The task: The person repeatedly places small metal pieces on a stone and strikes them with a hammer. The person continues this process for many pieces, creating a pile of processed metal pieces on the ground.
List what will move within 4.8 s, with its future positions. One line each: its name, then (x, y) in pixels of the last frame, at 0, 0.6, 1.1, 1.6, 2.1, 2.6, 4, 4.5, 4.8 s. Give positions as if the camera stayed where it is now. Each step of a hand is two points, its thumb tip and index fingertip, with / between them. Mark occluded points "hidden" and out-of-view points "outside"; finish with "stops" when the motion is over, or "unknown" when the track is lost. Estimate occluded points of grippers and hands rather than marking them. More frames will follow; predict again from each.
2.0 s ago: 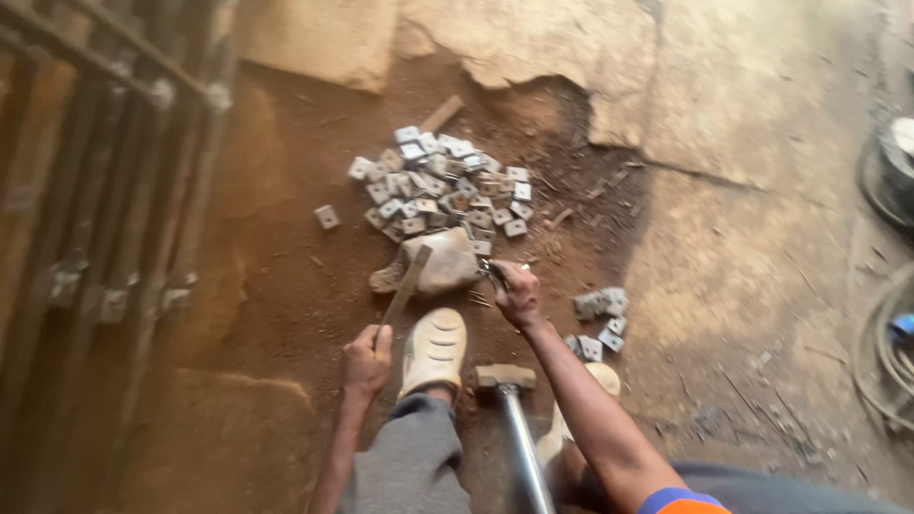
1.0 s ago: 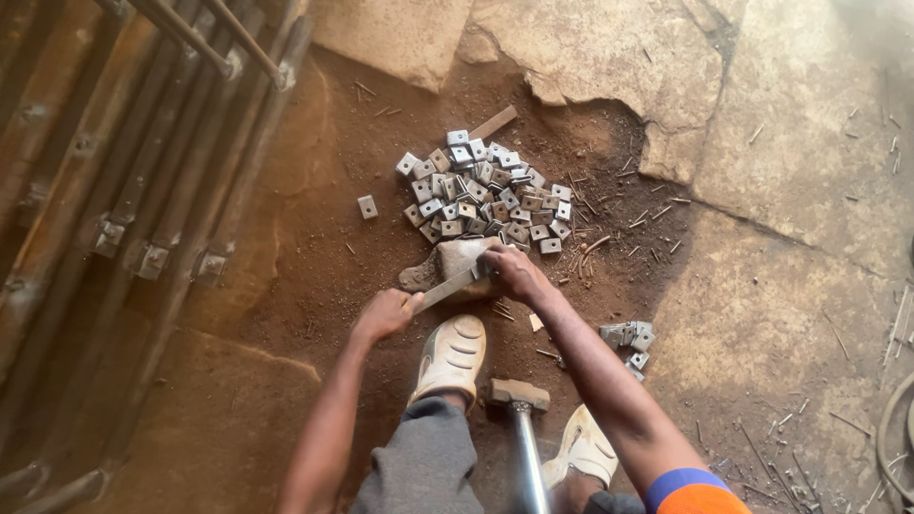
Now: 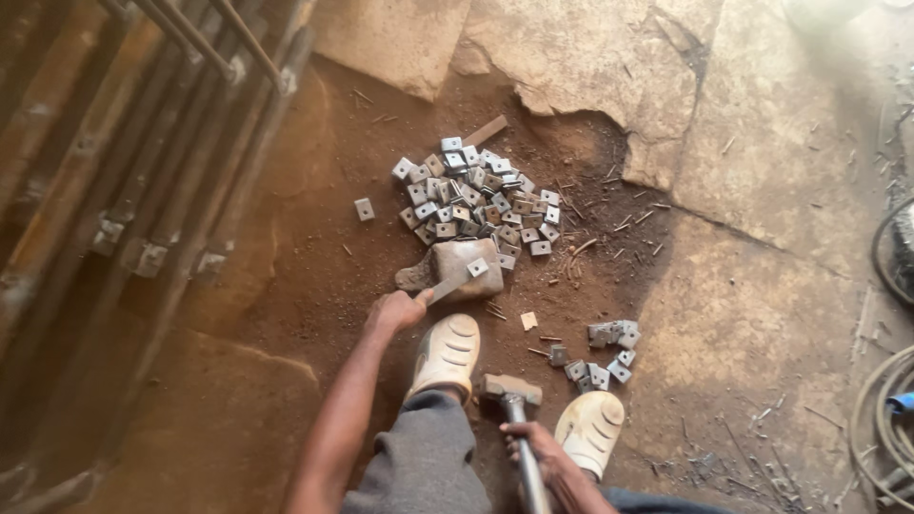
sledge hammer with metal handle: (514, 410) (794, 329) (578, 216) (520, 264) (509, 280) (585, 251) (509, 271) (508, 281) (575, 240)
left hand: (429, 290)/(403, 302) (428, 294)/(404, 309) (433, 293)/(412, 310) (433, 292)/(410, 304) (432, 290)/(411, 307) (436, 296)/(411, 312) (440, 290)/(414, 305) (442, 293)/(418, 309) (440, 296)/(419, 313)
right hand: (499, 424)/(501, 428) (577, 279)/(591, 272) (548, 263)/(565, 250) (516, 301)/(525, 272) (508, 304)/(519, 278) (539, 262)/(550, 259) (511, 297)/(523, 268) (526, 312)/(524, 282) (542, 279)/(565, 264)

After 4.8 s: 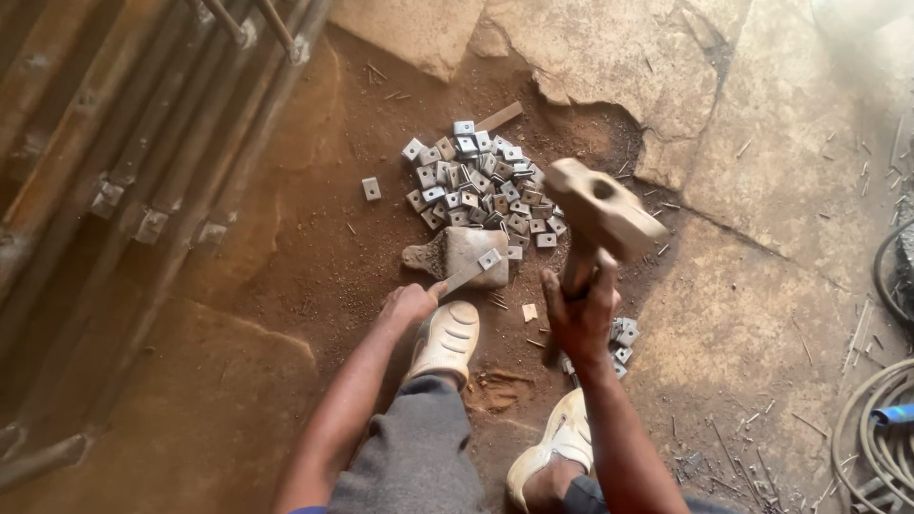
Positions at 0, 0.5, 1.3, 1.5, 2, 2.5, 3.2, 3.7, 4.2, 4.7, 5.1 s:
sledge hammer with metal handle: (590, 236) (539, 244) (509, 402) (505, 407) (511, 420) (511, 420) (511, 420) (511, 420) (516, 389) (772, 313) (573, 247)
flat metal bar: (461, 278) (460, 281) (464, 248) (456, 250) (417, 239) (419, 270) (451, 282) (450, 279) (450, 276) (455, 282) (455, 285)
small metal bracket with hole: (488, 258) (488, 258) (494, 225) (493, 222) hidden hidden hidden hidden hidden hidden hidden
small metal bracket with hole: hidden hidden hidden hidden (581, 365) (585, 327) (492, 260) (480, 263) stops
left hand: (444, 284)/(421, 299) (445, 283)/(421, 298) (437, 277)/(426, 285) (428, 281)/(425, 279) (411, 275)/(409, 271) (402, 314)/(405, 301) (428, 287)/(416, 306) (431, 283)/(406, 297) (433, 279)/(409, 291) (437, 286)/(413, 299) (439, 283)/(416, 297)
right hand: (552, 273)/(575, 259) (536, 293)/(547, 265) (505, 439)/(522, 420) (498, 436)/(523, 413) (564, 373)/(577, 367) (561, 337)/(574, 323) (486, 272)/(483, 261) (505, 287)/(506, 275) (500, 411)/(504, 410) (573, 281)/(588, 271) (552, 285)/(566, 267)

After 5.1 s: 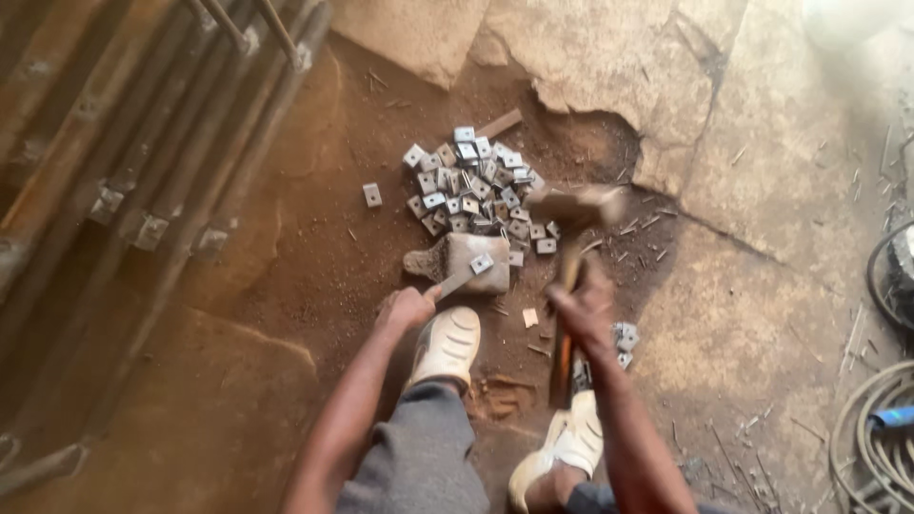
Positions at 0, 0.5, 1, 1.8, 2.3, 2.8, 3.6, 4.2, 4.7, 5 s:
sledge hammer with metal handle: (571, 243) (520, 256) (543, 250) (536, 252) (514, 260) (528, 273) (548, 242) (508, 339) (507, 406) (511, 414)
flat metal bar: (454, 281) (451, 272) (453, 276) (446, 280) (448, 272) (452, 279) (448, 281) (451, 282) (461, 255) (450, 258)
small metal bracket with hole: (481, 263) (481, 263) (481, 263) (481, 263) (481, 263) (481, 263) (481, 263) (481, 263) (502, 227) hidden
left hand: (438, 280)/(415, 294) (435, 278)/(411, 292) (437, 280)/(414, 295) (434, 283)/(411, 297) (437, 280)/(412, 291) (436, 280)/(412, 294) (435, 282)/(411, 297) (439, 281)/(421, 295) (435, 285)/(430, 277) (428, 296)/(426, 291)
right hand: (551, 281)/(565, 263) (513, 285)/(525, 258) (544, 260)/(550, 254) (524, 299)/(537, 274) (515, 291)/(522, 271) (516, 300)/(523, 279) (536, 282)/(547, 264) (505, 382)/(519, 348) (498, 438)/(527, 414) (531, 383)/(546, 374)

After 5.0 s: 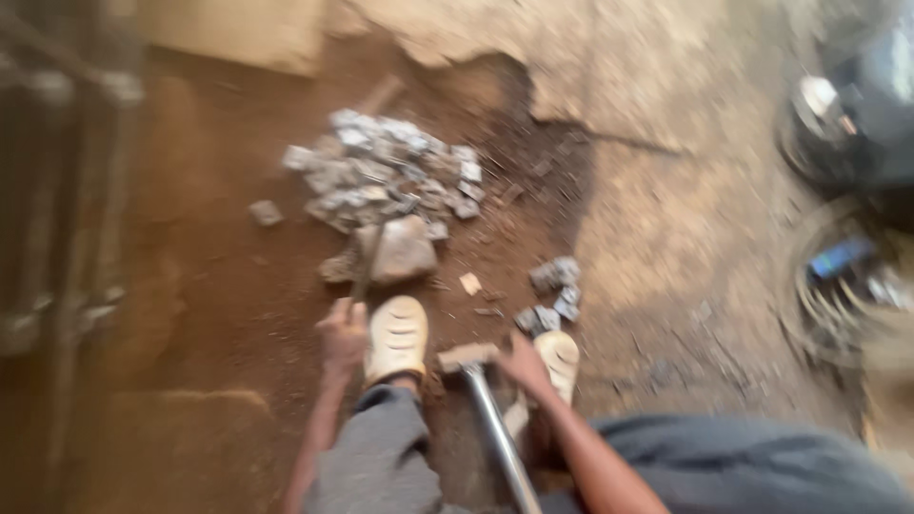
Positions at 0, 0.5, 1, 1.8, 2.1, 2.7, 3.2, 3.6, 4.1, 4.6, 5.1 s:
sledge hammer with metal handle: (480, 387) (480, 387) (480, 387) (480, 387) (480, 387) (479, 377) (702, 211) (448, 240) (442, 247) (491, 215) (499, 194)
flat metal bar: (368, 263) (374, 282) (375, 284) (375, 289) (372, 284) (375, 275) (378, 277) (382, 288) (381, 280) stops
small metal bracket with hole: hidden (555, 270) (510, 256) (390, 249) (380, 256) stops
left hand: (358, 307)/(356, 303) (357, 336)/(365, 322) (351, 321)/(354, 319) (347, 305)/(345, 332) (352, 292)/(341, 319) (359, 286)/(341, 308) (359, 288)/(343, 310) (360, 284)/(344, 306) (360, 288)/(346, 310) stops
right hand: (492, 353)/(506, 339) (542, 285)/(558, 283) (502, 273)/(513, 261) (406, 259)/(402, 245) (402, 273)/(390, 251) (474, 393)/(476, 397) (526, 249)/(532, 232) (443, 279)/(450, 256) (439, 274)/(443, 258) (440, 251)/(452, 238) (455, 243)/(471, 230)

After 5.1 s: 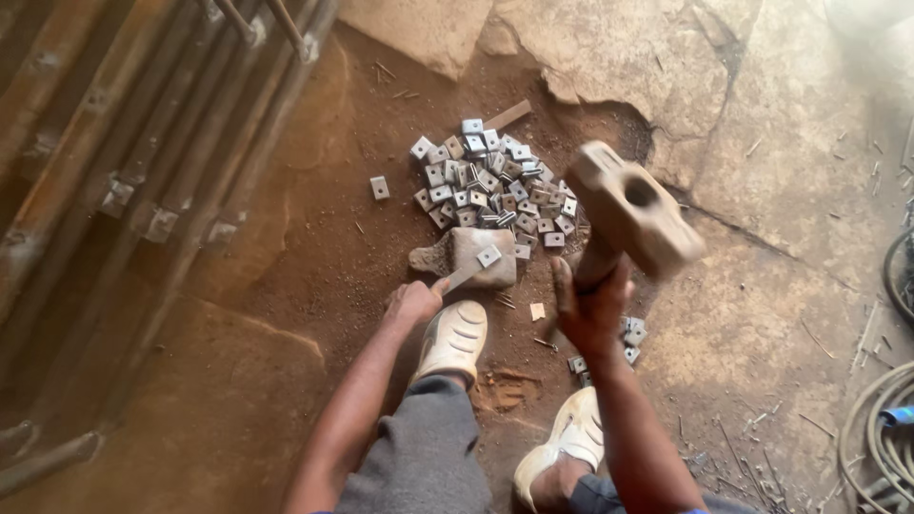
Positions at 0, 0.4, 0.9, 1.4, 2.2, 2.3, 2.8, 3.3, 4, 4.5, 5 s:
sledge hammer with metal handle: (617, 236) (560, 242) (538, 244) (523, 261) (521, 341) (518, 383) (516, 399) (523, 421) stops
flat metal bar: (461, 276) (457, 272) (456, 272) (458, 273) (461, 265) (460, 264) (473, 260) (461, 260) (469, 297) (468, 289) (460, 282)
small metal bracket with hole: (488, 256) (488, 256) (488, 256) (488, 256) (491, 247) (491, 246) (498, 236) hidden hidden hidden hidden
small metal bracket with hole: hidden hidden hidden hidden hidden hidden hidden (597, 362) (557, 292) (515, 272) (500, 267)
left hand: (444, 278)/(420, 292) (443, 277)/(418, 289) (442, 273)/(416, 287) (443, 276)/(418, 289) (445, 278)/(424, 290) (442, 281)/(428, 288) (439, 281)/(431, 289) (432, 285)/(428, 292) (441, 311)/(432, 320) (443, 292)/(427, 307) (441, 283)/(416, 303)
right hand: (557, 267)/(576, 260) (542, 284)/(557, 266) (523, 283)/(537, 267) (519, 290)/(531, 272) (507, 388)/(517, 372) (507, 420)/(515, 407) (509, 415)/(535, 392) (578, 357)/(592, 360) (545, 296)/(549, 283) (495, 282)/(500, 274) (491, 268)/(489, 273)

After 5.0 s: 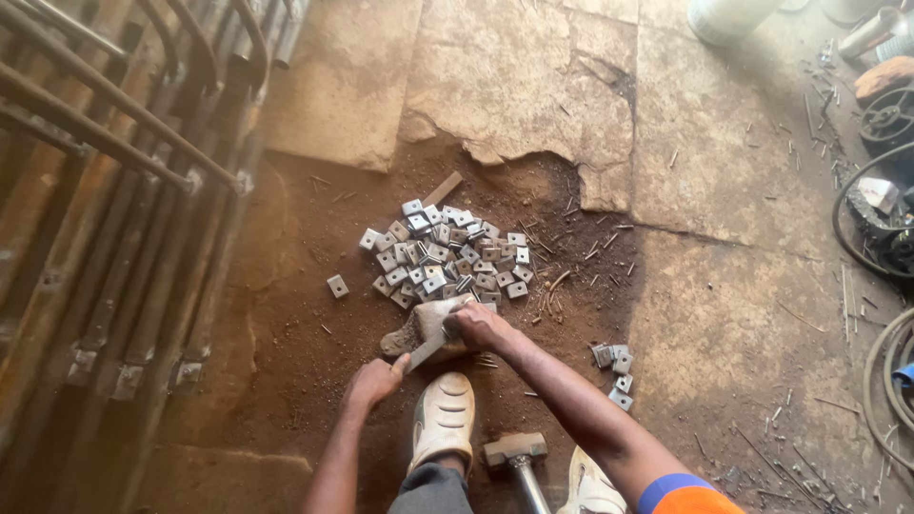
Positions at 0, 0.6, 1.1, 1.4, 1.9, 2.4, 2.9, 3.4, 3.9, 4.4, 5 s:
sledge hammer with metal handle: (524, 473) (516, 464) (516, 395) (716, 315) (484, 298) (460, 326) (492, 302) (507, 295) (495, 285) (473, 300) (483, 291)
right hand: (452, 327)/(451, 332) (511, 465)/(539, 463) (526, 440)/(531, 424) (561, 337)/(571, 325) (494, 329)/(503, 312) (483, 346)/(485, 327) (483, 339)/(488, 328) (493, 328)/(508, 317) (491, 326)/(511, 307) (501, 336)/(498, 308) (498, 338)/(506, 315)

